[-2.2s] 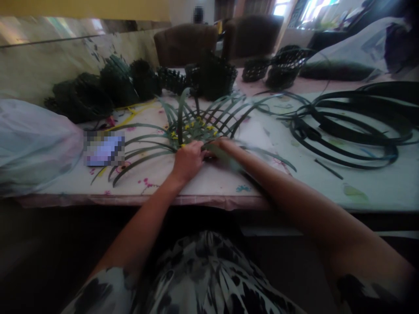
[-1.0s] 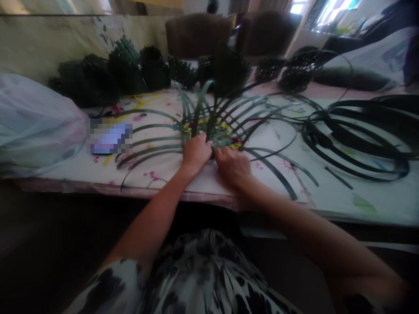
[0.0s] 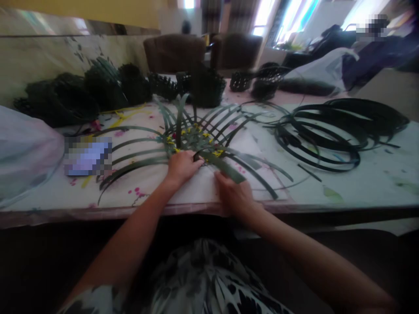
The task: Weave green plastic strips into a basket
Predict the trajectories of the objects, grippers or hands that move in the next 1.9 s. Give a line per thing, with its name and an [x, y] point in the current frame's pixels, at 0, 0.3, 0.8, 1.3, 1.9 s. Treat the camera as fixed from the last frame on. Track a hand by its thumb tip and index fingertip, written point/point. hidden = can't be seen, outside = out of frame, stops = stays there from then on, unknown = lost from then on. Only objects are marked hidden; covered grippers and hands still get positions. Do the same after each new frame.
left hand: [201, 159]/[197, 161] [206, 161]/[201, 161] [209, 160]/[203, 160] [207, 159]/[206, 157] [209, 153]/[204, 155]
right hand: [223, 182]/[216, 179] [224, 182]/[215, 180] [233, 173]/[225, 157] [214, 145]/[210, 149] [212, 153]/[213, 157]

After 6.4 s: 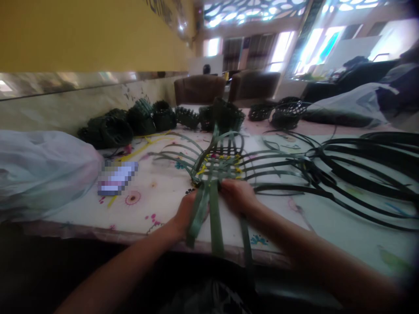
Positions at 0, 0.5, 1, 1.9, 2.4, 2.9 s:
left hand: [206, 203]/[208, 205] [199, 178]/[197, 172] [200, 177]/[199, 173] [196, 181]/[196, 173] [217, 205]/[221, 192] [224, 189]/[225, 190]

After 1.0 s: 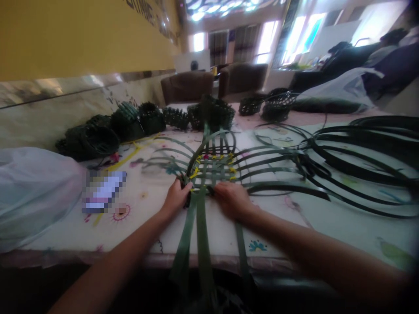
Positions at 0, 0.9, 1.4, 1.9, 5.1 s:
left hand: [192, 182]/[191, 178] [188, 187]/[189, 178] [211, 212]/[215, 198] [219, 193]/[219, 194] unknown
right hand: [220, 195]/[220, 198] [219, 195]/[221, 199] [217, 192]/[218, 195] [218, 193]/[218, 195] [238, 191]/[238, 197]

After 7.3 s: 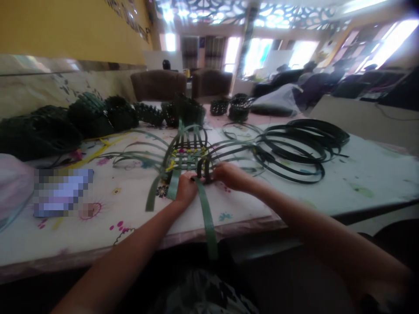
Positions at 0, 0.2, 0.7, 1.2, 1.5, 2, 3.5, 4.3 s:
partly woven green plastic strip basket: [188, 161] [187, 161] [186, 162] [185, 162] [185, 164] [187, 163] [189, 161] [178, 164]
left hand: [204, 179]/[203, 182] [204, 179]/[202, 183] [203, 179]/[201, 181] [203, 179]/[200, 178] [204, 180]/[201, 179] [204, 181]/[203, 182] [198, 183]/[202, 185] [174, 203]/[179, 198]
right hand: [219, 177]/[217, 182] [222, 177]/[223, 182] [224, 170]/[227, 175] unknown

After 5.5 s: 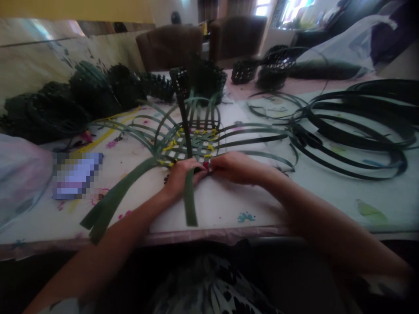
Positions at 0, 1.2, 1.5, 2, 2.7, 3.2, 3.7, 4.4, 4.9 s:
right hand: [217, 171]/[216, 174] [250, 183]/[251, 186] [238, 183]/[238, 178] [235, 178]/[230, 153] [209, 156]/[217, 159] [211, 156]/[218, 158] [249, 186]/[255, 192] [258, 154]/[256, 158] [233, 171]/[222, 168]

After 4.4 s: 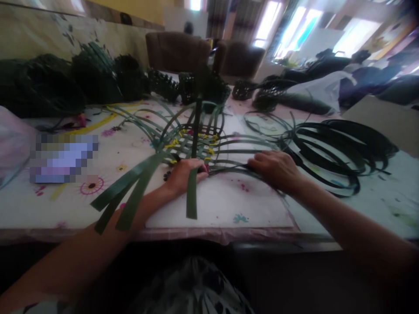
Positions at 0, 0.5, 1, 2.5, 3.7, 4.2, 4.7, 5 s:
right hand: [255, 163]/[252, 166] [233, 175]/[223, 171] [208, 154]/[219, 160] [214, 170]/[222, 172] [211, 168]/[212, 172] [215, 169]/[216, 175] unknown

